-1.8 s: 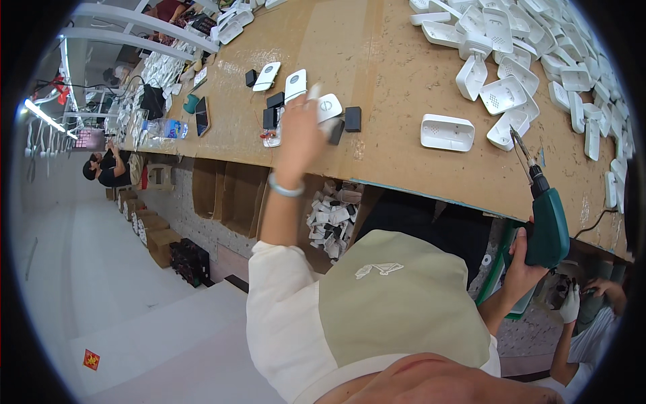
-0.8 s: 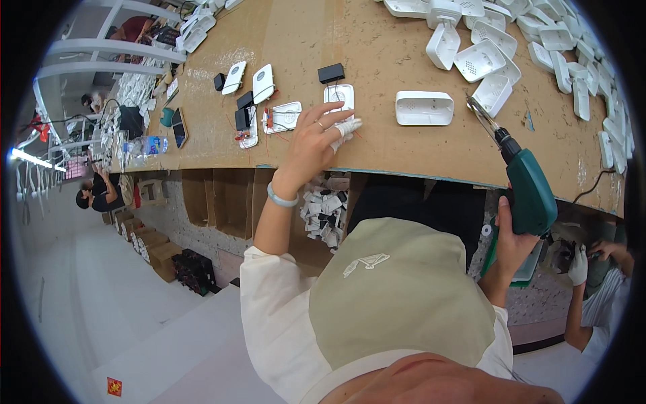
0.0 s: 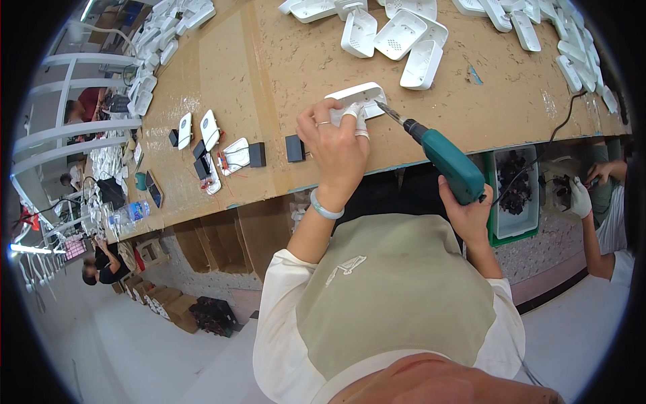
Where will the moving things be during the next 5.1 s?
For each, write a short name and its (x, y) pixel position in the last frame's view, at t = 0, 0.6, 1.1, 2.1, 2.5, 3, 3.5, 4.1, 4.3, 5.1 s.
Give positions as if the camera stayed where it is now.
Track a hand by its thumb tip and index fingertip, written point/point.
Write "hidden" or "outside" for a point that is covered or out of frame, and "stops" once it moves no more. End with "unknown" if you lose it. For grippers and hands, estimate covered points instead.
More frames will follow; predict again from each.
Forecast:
teal soldering gun: (450, 164) (433, 154) (436, 145) (486, 164) (496, 170) (478, 168) (448, 156) (436, 147) (436, 147) (466, 159)
white plastic housing shell: (356, 102) (360, 102) (370, 90) (362, 99) (358, 100) (354, 100) (358, 99) stops
white lid with wired black battery: (299, 135) (318, 145) (318, 145) (318, 145) (318, 145) (340, 143) (317, 148) stops
left hand: (356, 122)/(355, 111) (356, 118)/(355, 113) (360, 112)/(360, 103) (356, 117)/(356, 104) (355, 115)/(350, 107) (348, 136)/(362, 118) (361, 112)/(358, 102) unknown
right hand: (442, 180)/(447, 170) (431, 172)/(436, 157) (435, 172)/(442, 156) (465, 178)/(474, 176) (468, 182)/(477, 174) (455, 182)/(460, 176) (438, 171)/(444, 160) (434, 164)/(439, 149) (435, 166)/(440, 151) (450, 174)/(457, 167)

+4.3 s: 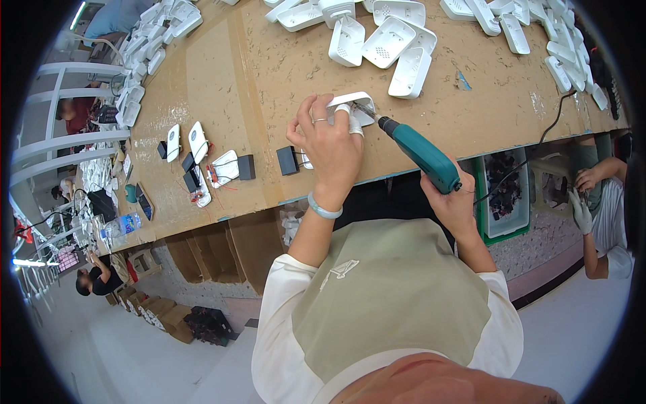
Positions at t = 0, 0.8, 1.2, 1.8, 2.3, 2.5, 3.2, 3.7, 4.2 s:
teal soldering gun: (425, 155) (455, 167) (476, 169) (484, 159) (509, 171) (527, 171) (515, 153) (501, 153) (464, 178)
white plastic housing shell: (349, 107) (350, 108) (343, 110) (298, 247) hidden hidden hidden hidden hidden
white lid with wired black battery: (307, 160) (307, 160) (305, 159) (286, 266) hidden hidden hidden hidden hidden
white lid with wired black battery: (224, 169) (224, 169) (224, 169) (224, 169) (224, 169) (224, 169) (224, 169) (231, 167) (308, 153)
left hand: (347, 124)/(344, 121) (346, 125)/(344, 117) (342, 125)/(337, 116) (296, 251)/(296, 244) (323, 232)/(320, 228) (401, 122)/(386, 110) (259, 183)/(261, 165) (231, 193)/(231, 183) (340, 148)/(338, 139)
right hand: (424, 174)/(429, 159) (440, 182)/(446, 174) (454, 184)/(461, 181) (461, 177)/(469, 160) (479, 180)/(487, 175) (493, 179)/(506, 164) (487, 162)/(496, 145) (470, 168)/(481, 148) (443, 194)/(450, 186)

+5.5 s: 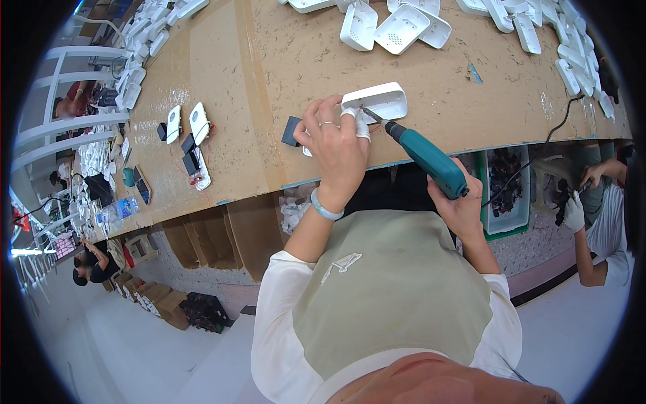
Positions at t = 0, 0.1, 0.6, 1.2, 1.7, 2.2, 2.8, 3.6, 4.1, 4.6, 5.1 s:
teal soldering gun: (432, 161) (433, 162) (433, 161) (435, 161) (464, 171) (470, 175) (456, 164) (436, 154) (433, 154) (431, 158) (447, 166)
white lid with wired black battery: (308, 150) (308, 150) (308, 150) (308, 150) (315, 145) (323, 140) (307, 152) stops
left hand: (357, 124)/(350, 118) (357, 124)/(350, 120) (358, 124)/(351, 119) (359, 123)/(351, 119) (356, 126)/(348, 122) (365, 141)/(366, 128) (349, 122)/(345, 112) stops
right hand: (431, 181)/(435, 163) (432, 181)/(436, 163) (433, 180)/(438, 163) (434, 180)/(439, 165) (449, 187)/(454, 180) (452, 189)/(457, 186) (443, 181)/(448, 172) (430, 172)/(434, 159) (429, 173)/(434, 162) (428, 175)/(434, 160) (439, 183)/(444, 168)

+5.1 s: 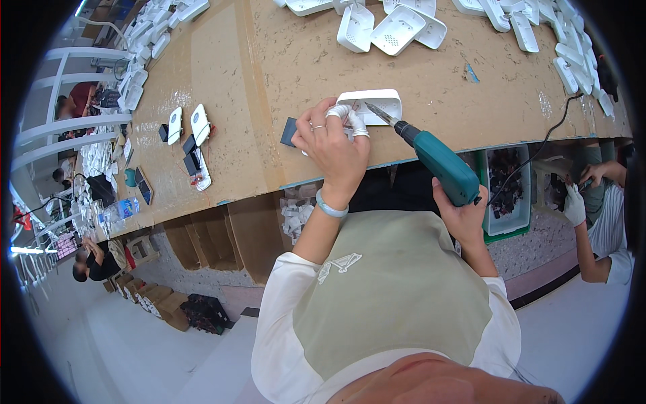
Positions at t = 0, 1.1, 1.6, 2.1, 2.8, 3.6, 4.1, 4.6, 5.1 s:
teal soldering gun: (444, 166) (436, 158) (460, 169) (490, 158) (521, 155) (510, 150) (520, 143) (522, 150) (509, 142)
white plastic housing shell: (369, 107) (370, 107) (370, 107) (300, 222) hidden hidden hidden hidden hidden
white lid with wired black battery: (305, 151) (305, 151) (308, 146) (290, 238) hidden hidden hidden hidden hidden
white plastic housing shell: (398, 30) (398, 30) (398, 30) (398, 30) (398, 30) (380, 123) stops
white lid with wired black battery: (200, 171) (200, 171) (200, 171) (200, 171) (200, 171) (200, 171) (193, 165) (243, 137) (239, 142)
white lid with wired black battery: (201, 124) (201, 124) (201, 124) (201, 124) (201, 124) (201, 124) (201, 124) (224, 102) (228, 102)
white plastic housing shell: (355, 28) (355, 28) (355, 28) (355, 28) (355, 28) (331, 61) (323, 47) stops
left hand: (351, 121)/(344, 112) (351, 120)/(345, 111) (351, 117)/(346, 110) (290, 222)/(290, 219) (370, 112)/(360, 87) (352, 129)/(352, 123) (203, 154)/(181, 157) (211, 123)/(206, 118) (244, 127)/(227, 103)
right hand: (437, 182)/(442, 167) (430, 175)/(435, 162) (445, 186)/(450, 179) (465, 175)/(474, 156) (491, 165)/(501, 155) (480, 161)/(491, 146) (492, 156)/(498, 140) (496, 161)/(504, 147) (481, 157)/(489, 139)

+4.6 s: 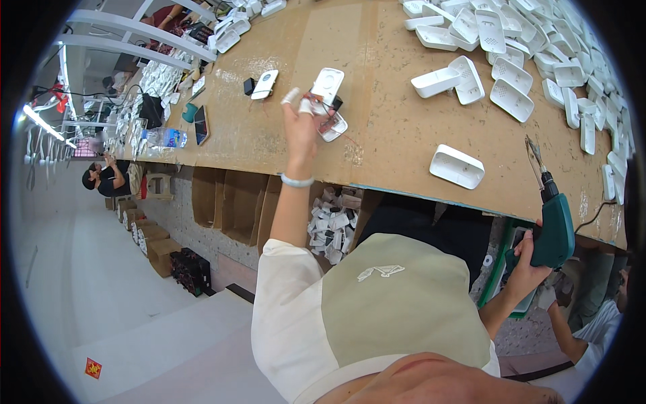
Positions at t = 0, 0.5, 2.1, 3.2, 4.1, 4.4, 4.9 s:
teal soldering gun: (555, 229) (549, 219) (536, 218) (509, 248) (500, 253) (493, 248) (485, 244)
white lid with wired black battery: (332, 124) (338, 126) (338, 126) (392, 165) (409, 193) stops
white lid with wired black battery: (326, 86) (340, 87) (339, 67) (334, 120) stops
left hand: (306, 98)/(301, 91) (341, 116)/(337, 87) (335, 44)/(333, 41) (430, 161)/(431, 152) (448, 186)/(452, 178) stops
right hand: (532, 232)/(542, 222) (523, 224)/(534, 211) (519, 224)/(524, 221) (492, 250)/(501, 245) (487, 260)/(495, 253) (483, 256)/(493, 245) (476, 256)/(490, 243)

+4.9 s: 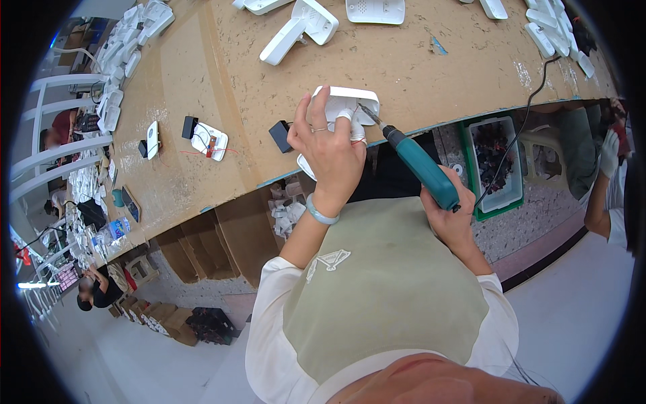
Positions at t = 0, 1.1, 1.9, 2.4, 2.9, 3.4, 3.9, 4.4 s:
teal soldering gun: (426, 171) (422, 172) (464, 172) (458, 157) (455, 153) (454, 151) (435, 141) (420, 133)
white plastic housing shell: (346, 105) (348, 105) (344, 98) (337, 82) (337, 82) (337, 82) (335, 80) (341, 79)
white lid with wired black battery: (306, 167) (306, 167) (306, 167) (334, 140) (330, 135) (334, 137) (319, 143) (305, 149)
left hand: (347, 134)/(346, 125) (352, 131)/(350, 126) (350, 120)/(344, 117) (353, 123)/(345, 107) (350, 116)/(348, 99) (354, 120)/(353, 104) (341, 100)/(338, 92) (338, 96)/(336, 93)
right hand: (423, 187)/(430, 167) (425, 190)/(429, 172) (443, 183)/(448, 174) (438, 171)/(444, 165) (437, 165)/(444, 159) (436, 166)/(441, 157) (427, 156)/(433, 138) (418, 147)/(423, 138)

